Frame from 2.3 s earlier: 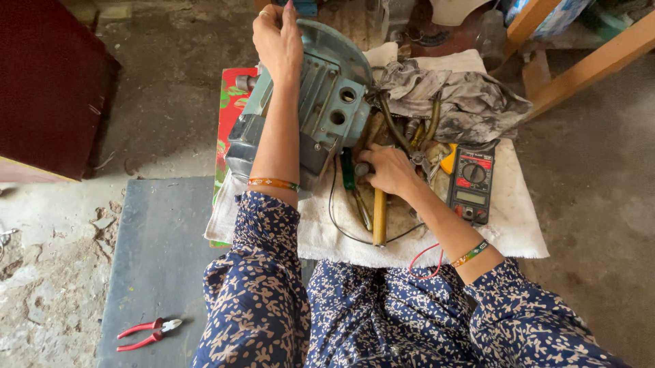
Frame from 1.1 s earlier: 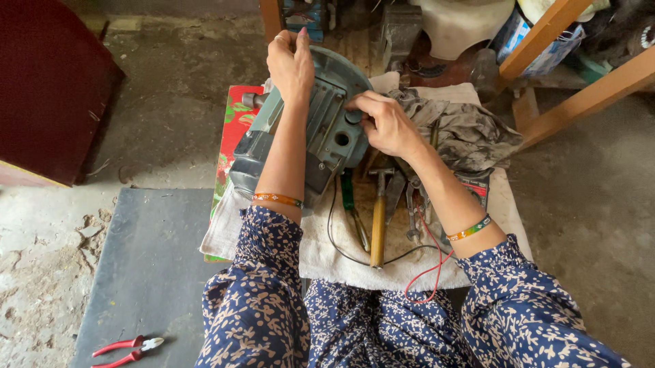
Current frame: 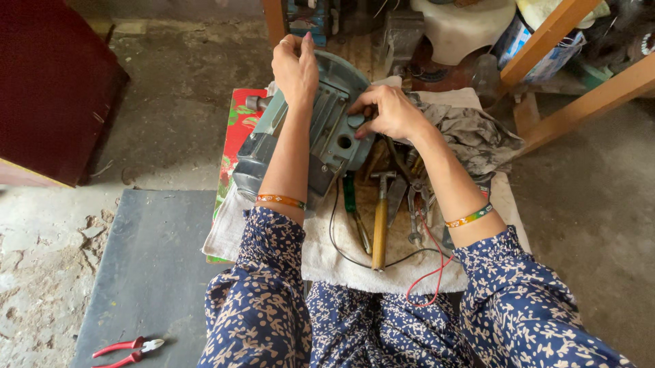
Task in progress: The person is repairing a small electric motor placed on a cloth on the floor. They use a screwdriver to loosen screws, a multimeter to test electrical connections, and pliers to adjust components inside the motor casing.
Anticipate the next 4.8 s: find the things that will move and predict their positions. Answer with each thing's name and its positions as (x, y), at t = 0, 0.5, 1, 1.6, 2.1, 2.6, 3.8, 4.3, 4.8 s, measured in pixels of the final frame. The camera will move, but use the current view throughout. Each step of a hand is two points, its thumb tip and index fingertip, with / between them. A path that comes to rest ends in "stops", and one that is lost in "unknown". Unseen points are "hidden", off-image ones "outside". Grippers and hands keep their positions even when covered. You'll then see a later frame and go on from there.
left hand: (307, 33)/(307, 49) (307, 33)/(305, 49) (306, 33)/(306, 49) (307, 34)/(307, 49) (308, 32)/(306, 48) (308, 31)/(307, 47) (309, 35)/(305, 53) (311, 50)/(305, 60) (318, 75)/(300, 77)
right hand: (357, 139)/(351, 112) (356, 131)/(352, 112) (357, 128)/(350, 110) (357, 127)/(350, 110) (355, 127)/(351, 107) (356, 123)/(354, 107) (351, 126)/(354, 114) (343, 129)/(360, 111) (361, 117)/(358, 106)

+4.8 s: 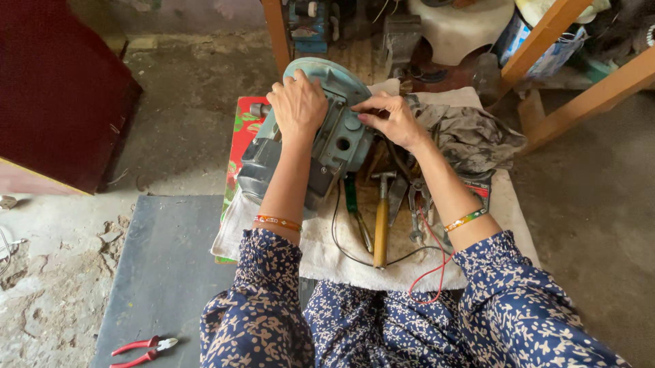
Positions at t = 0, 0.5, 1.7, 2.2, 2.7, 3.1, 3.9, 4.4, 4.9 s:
right hand: (359, 121)/(356, 110) (351, 131)/(347, 118) (341, 136)/(365, 121) (353, 132)/(355, 120) (346, 133)/(357, 114) (352, 131)/(358, 119) (349, 126)/(364, 121) (345, 128)/(359, 125) (345, 129)/(357, 125)

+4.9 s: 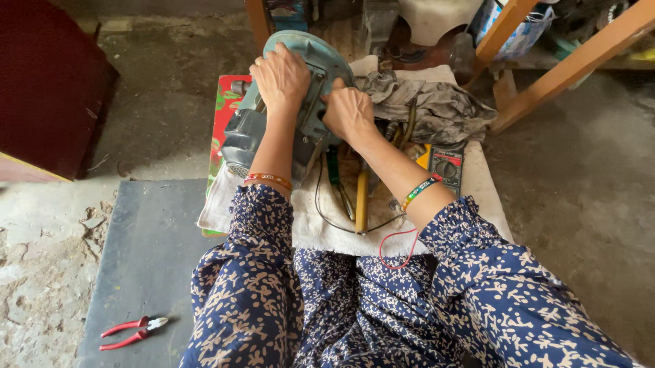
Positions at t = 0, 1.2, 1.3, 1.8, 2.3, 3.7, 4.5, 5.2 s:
large pliers with olive-green handles: (401, 140) (401, 140) (401, 140) (393, 140) (403, 115) (373, 49) (334, 47) (345, 51)
left hand: (294, 52)/(281, 57) (296, 55)/(280, 58) (296, 54)/(281, 57) (297, 53)/(281, 56) (296, 52)/(280, 55) (299, 45)/(281, 54) (340, 53)/(322, 9) (342, 53)/(338, 16)
right hand: (327, 99)/(339, 95) (326, 98)/(348, 92) (348, 95)/(363, 103) (366, 136)/(379, 132) (392, 116)/(396, 129) (400, 13)/outside (357, 29)/(351, 16) outside

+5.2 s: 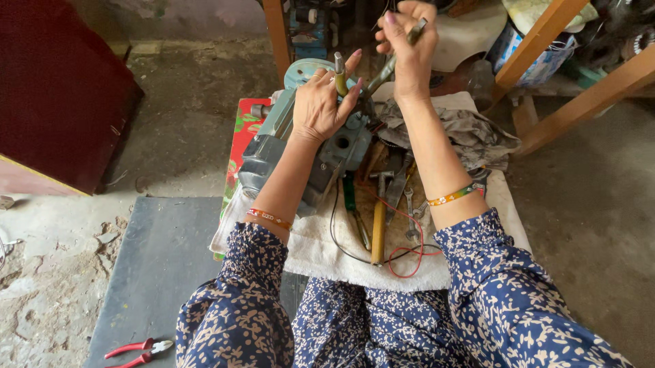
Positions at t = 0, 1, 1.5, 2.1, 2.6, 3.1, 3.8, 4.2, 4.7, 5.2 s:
large pliers with olive-green handles: (363, 87) (357, 97) (361, 85) (364, 83) (383, 85) (368, 85) (369, 85) (381, 89) (377, 99) (404, 150)
left hand: (359, 85)/(356, 49) (369, 107)/(351, 38) (377, 67)/(389, 55) (361, 80)/(377, 69) (360, 86)/(390, 77) (357, 79)/(384, 86) (360, 80)/(383, 87) (375, 81)/(389, 84) (372, 70)/(392, 55) (355, 126)/(341, 60)
right hand: (388, 16)/(399, 8) (333, 75)/outside (331, 64)/outside (344, 63)/outside (424, 48)/(376, 4) (413, 72)/(356, 17) (419, 79)/(381, 54) (415, 72)/(390, 54) (431, 50)/(408, 59) (437, 69)/(422, 101)

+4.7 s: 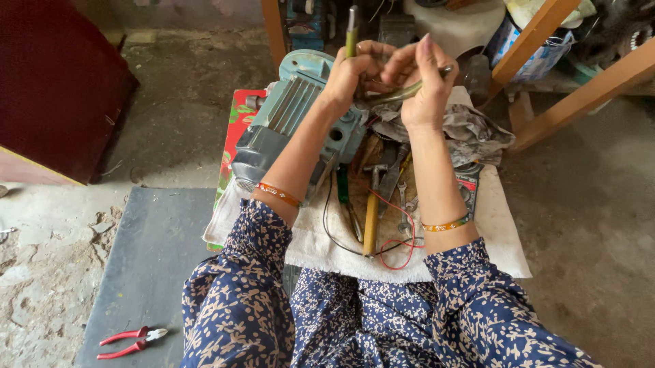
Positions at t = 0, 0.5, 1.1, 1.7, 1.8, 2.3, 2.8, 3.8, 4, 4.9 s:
large pliers with olive-green handles: (374, 90) (402, 144) (388, 170) stops
left hand: (372, 63)/(393, 49) (354, 120)/(342, 53) (345, 111)/(347, 59) (312, 69)/(307, 63) (316, 70)/(310, 66) (320, 74)/(316, 71) (326, 78)/(320, 75) stops
right hand: (431, 44)/(408, 52) (438, 64)/(422, 97) (397, 101)/(415, 96) (343, 128)/(339, 114) (346, 130)/(340, 116) (367, 116)/(359, 101) (347, 123)/(353, 105) (340, 115)/(359, 116) (340, 118)/(364, 118) (341, 118)/(359, 113)

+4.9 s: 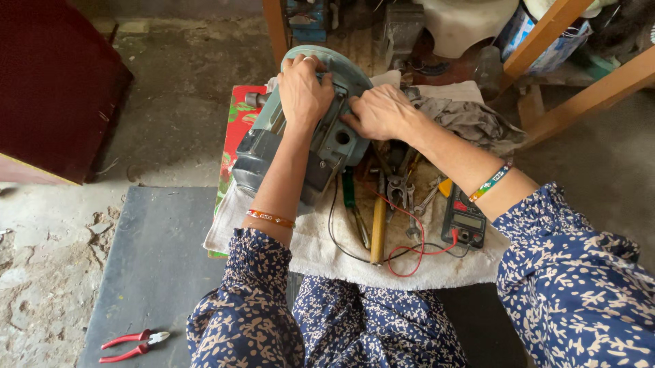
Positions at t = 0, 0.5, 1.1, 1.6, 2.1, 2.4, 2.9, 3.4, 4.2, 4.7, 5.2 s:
right hand: (344, 117)/(364, 111) (348, 121)/(372, 97) (346, 117)/(366, 110) (349, 124)/(375, 101) (347, 122)/(361, 110) (344, 116)/(364, 114) (355, 127)/(356, 102) (345, 121)/(355, 109) (354, 125)/(351, 108) (352, 123)/(351, 107) (351, 121)/(356, 106)

